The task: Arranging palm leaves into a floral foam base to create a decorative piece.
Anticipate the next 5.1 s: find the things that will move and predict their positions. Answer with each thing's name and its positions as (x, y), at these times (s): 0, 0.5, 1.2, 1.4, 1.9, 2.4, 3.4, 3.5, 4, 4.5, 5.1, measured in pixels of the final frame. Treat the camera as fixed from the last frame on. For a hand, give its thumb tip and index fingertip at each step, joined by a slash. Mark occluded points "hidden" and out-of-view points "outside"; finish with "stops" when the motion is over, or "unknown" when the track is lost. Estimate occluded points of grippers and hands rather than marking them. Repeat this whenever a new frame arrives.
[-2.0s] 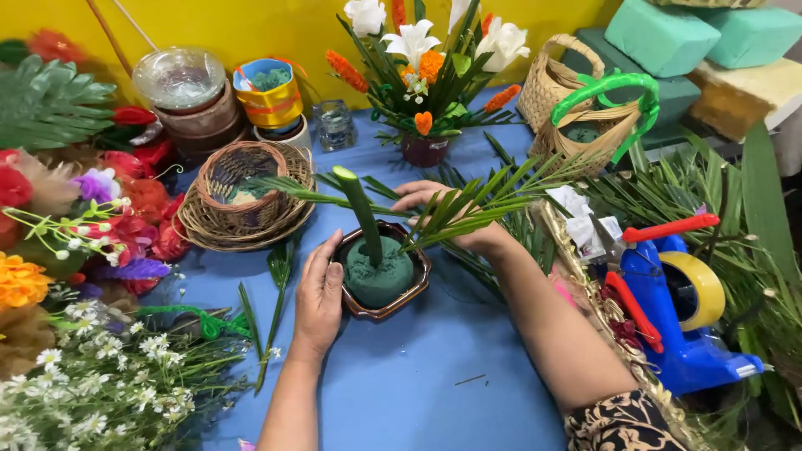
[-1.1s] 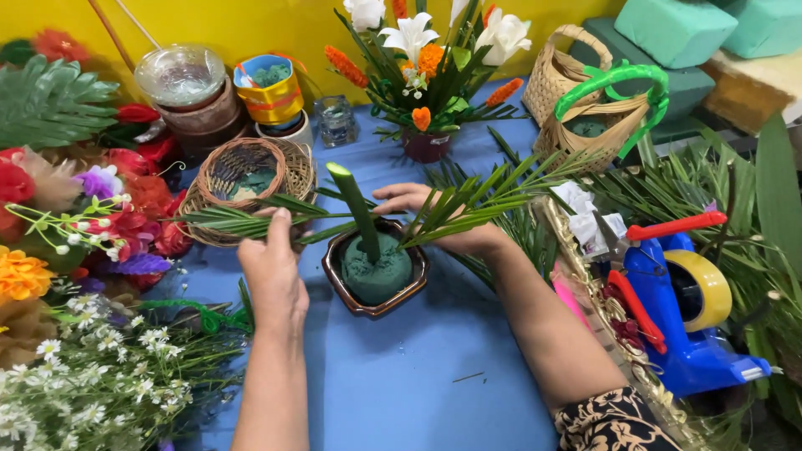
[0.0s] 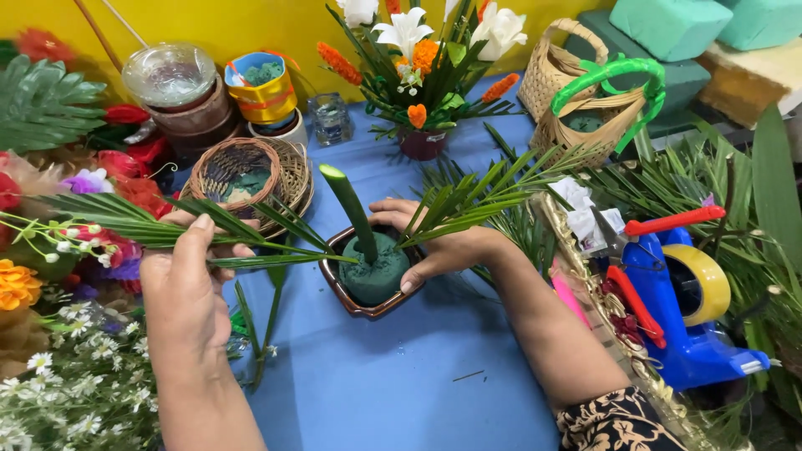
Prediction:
long narrow palm frond: (182, 233) (193, 225) (173, 233) (167, 242) (171, 242) (185, 243) (193, 237) (193, 237) (205, 235) (210, 236) (215, 237)
left hand: (205, 222)/(203, 225) (252, 225)/(249, 206) (246, 228)/(247, 228) (240, 235)/(241, 235) (247, 237)/(249, 238) (263, 239)/(256, 226) (269, 240)/(281, 235) (269, 241)/(280, 236) (280, 240)/(288, 238) (286, 241)/(296, 238) (285, 241)/(296, 240)

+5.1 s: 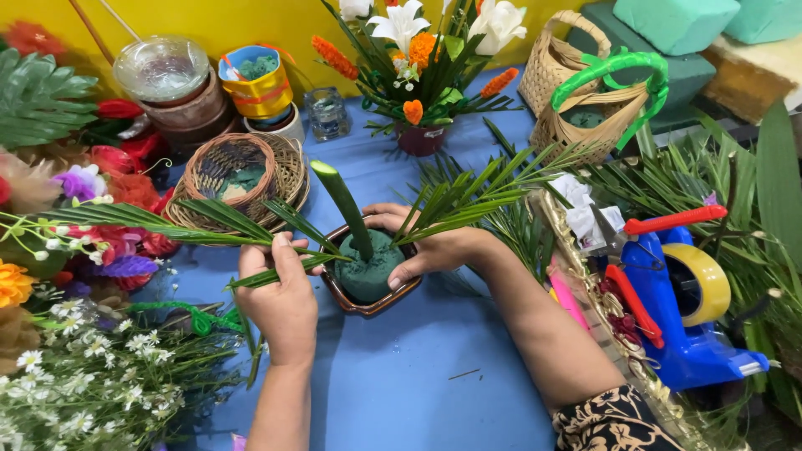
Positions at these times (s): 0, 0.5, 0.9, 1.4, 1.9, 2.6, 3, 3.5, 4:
long narrow palm frond: (204, 234) (206, 236) (207, 239) (236, 240) (236, 237) (231, 245) stops
left hand: (276, 239)/(287, 237) (280, 240)/(291, 239) (282, 243)/(293, 242) (306, 250)/(317, 255) (323, 247)/(319, 253) (327, 257)/(324, 257) (328, 255)/(328, 258) (328, 255)/(328, 260) (350, 256)/(332, 251)
right hand: (385, 289)/(354, 221) (386, 290)/(355, 222) (386, 290)/(356, 223) (385, 287)/(355, 221) (389, 290)/(357, 221) (395, 250)/(392, 231) (396, 238)/(393, 233) (396, 241)/(393, 233) (403, 248)/(397, 210)

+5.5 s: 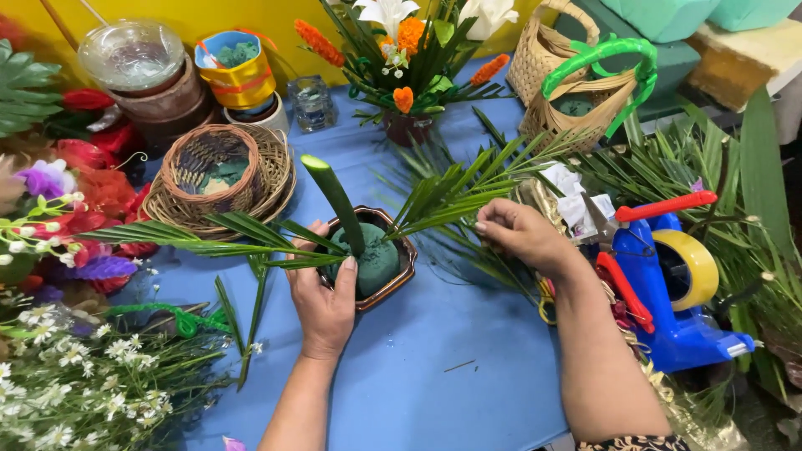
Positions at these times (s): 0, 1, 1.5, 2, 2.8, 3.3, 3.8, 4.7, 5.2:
dark green palm frond: (470, 244) (449, 250) stops
right hand: (478, 225)/(475, 225) (482, 223)/(489, 215) (500, 211)/(500, 205) (482, 237)/(469, 233) (498, 221)/(506, 224) (494, 216)/(493, 210) (481, 231)/(494, 222) (521, 194)/(517, 190) (505, 204)/(504, 195)

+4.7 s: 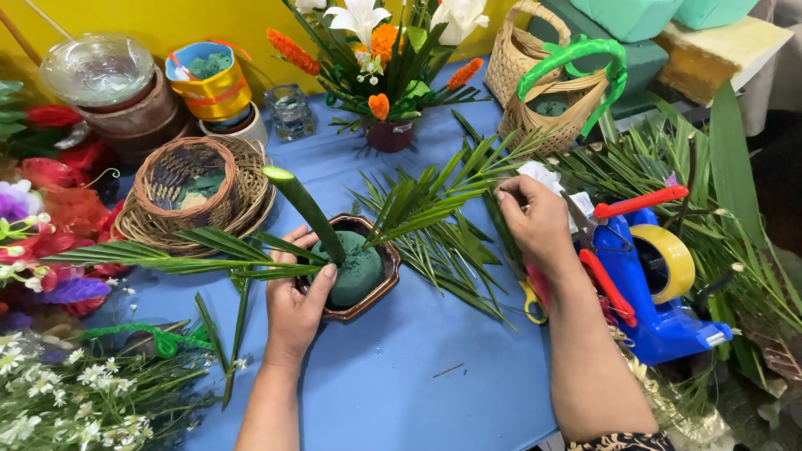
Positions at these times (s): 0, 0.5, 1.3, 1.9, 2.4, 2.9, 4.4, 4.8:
brown ceramic bowl with floral foam and stalk: (351, 268) (352, 268) (352, 267) (352, 267) (351, 268) (350, 267) (338, 280) (338, 281)
short dark palm frond: (474, 219) (474, 219) (471, 220) (470, 220) (470, 224) (457, 208) (398, 186) (384, 156)
left hand: (333, 268)/(318, 239) (333, 266)/(319, 238) (333, 266)/(319, 239) (333, 265)/(318, 238) (333, 266)/(319, 238) (333, 266)/(318, 237) (337, 288)/(314, 242) (336, 286)/(314, 243)
right hand: (500, 194)/(496, 190) (485, 204)/(484, 195) (476, 259)/(479, 216) (471, 250)/(479, 212) (491, 221)/(503, 168) (466, 239)/(458, 223) (395, 248)/(384, 233) (361, 205)/(364, 193)

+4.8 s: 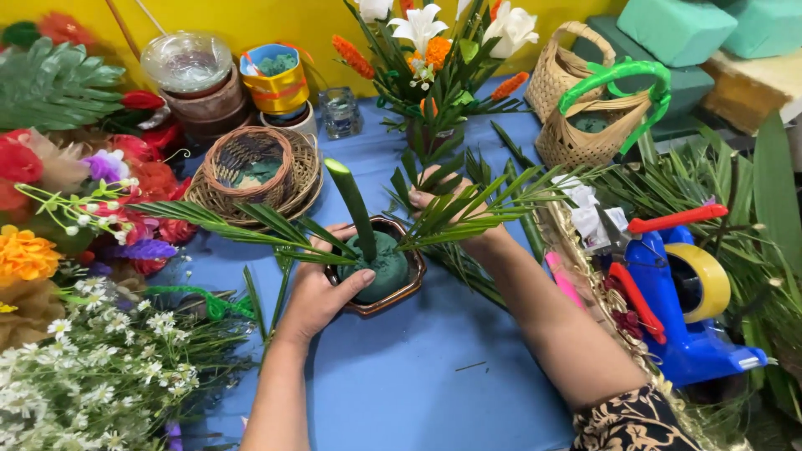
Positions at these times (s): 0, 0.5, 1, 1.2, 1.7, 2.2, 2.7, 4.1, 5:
short dark palm frond: (429, 157) (382, 148) (377, 150) (376, 150) (371, 154) (377, 151) (379, 151) (365, 162) (370, 162)
right hand: (404, 199)/(407, 189) (373, 201)/(380, 190) (368, 205)/(372, 196) (369, 204)/(374, 195) (365, 209)/(371, 199) (368, 205)/(373, 199) (369, 201)/(374, 196) (367, 210)/(371, 206) (370, 208)/(373, 202)

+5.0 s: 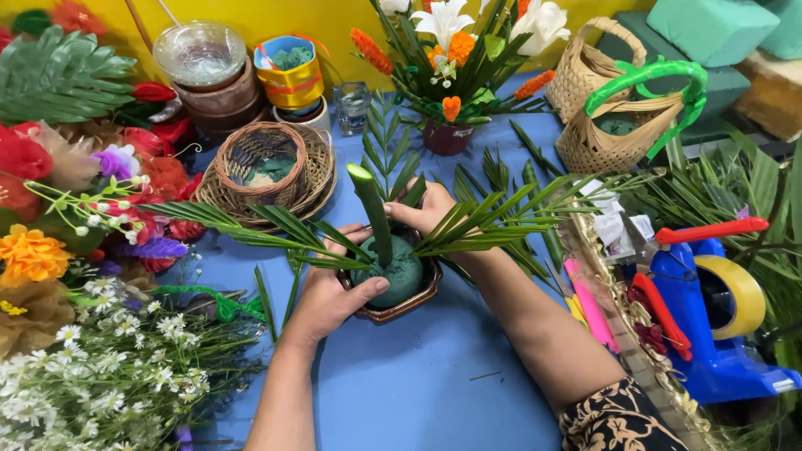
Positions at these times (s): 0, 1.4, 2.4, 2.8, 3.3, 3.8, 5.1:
broad palm frond: (508, 220) (508, 220) (508, 220) (506, 218) (505, 205) (502, 204) (513, 210)
right hand: (385, 209)/(388, 203) (372, 216)/(380, 217) (440, 210)/(440, 194) (426, 245)/(416, 231) (423, 238)/(417, 229) (443, 240)/(439, 222) (462, 225)/(459, 224)

